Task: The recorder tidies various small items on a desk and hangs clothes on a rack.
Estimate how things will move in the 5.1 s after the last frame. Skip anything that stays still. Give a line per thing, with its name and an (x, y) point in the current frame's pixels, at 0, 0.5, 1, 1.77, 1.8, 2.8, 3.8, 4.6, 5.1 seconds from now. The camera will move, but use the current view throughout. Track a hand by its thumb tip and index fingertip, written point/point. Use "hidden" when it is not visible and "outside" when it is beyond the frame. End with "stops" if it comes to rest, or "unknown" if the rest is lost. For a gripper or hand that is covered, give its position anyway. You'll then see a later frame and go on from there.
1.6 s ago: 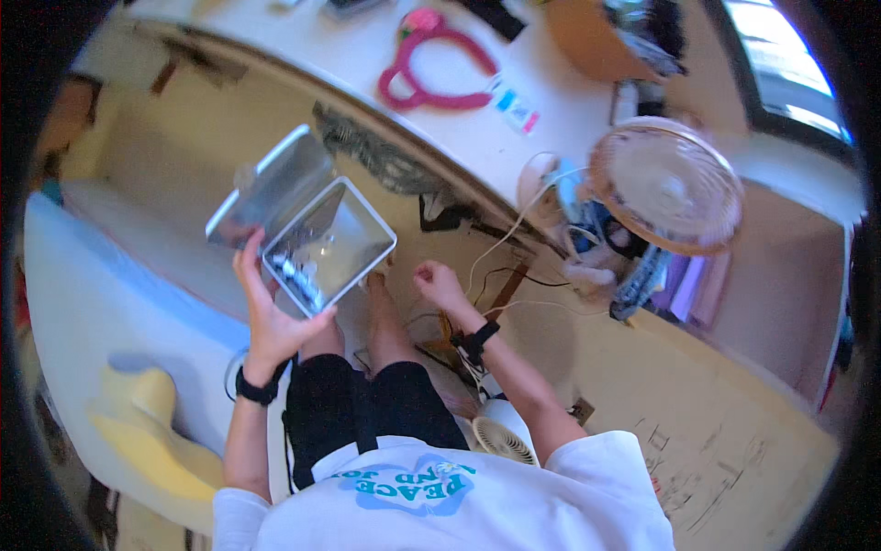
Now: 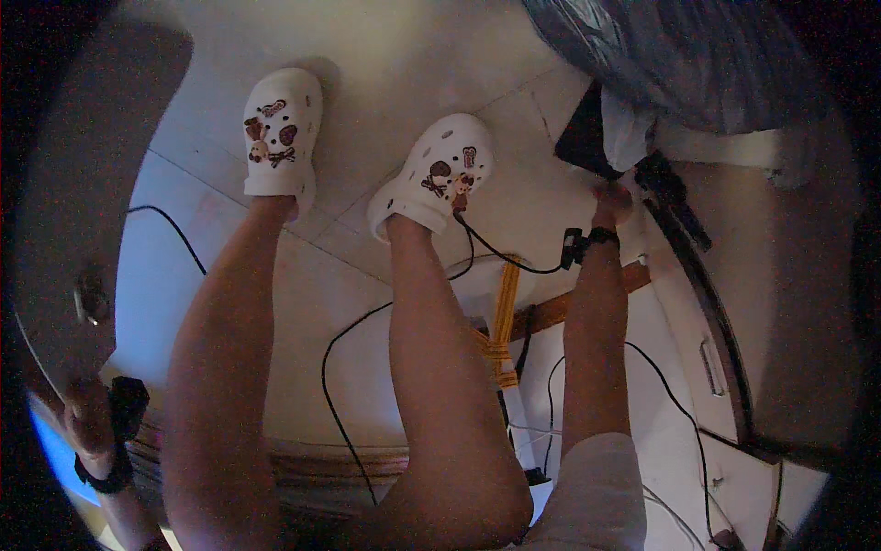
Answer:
right hand: (606, 186)/(608, 193) (612, 190)/(612, 196) (561, 211)/(558, 209) unknown

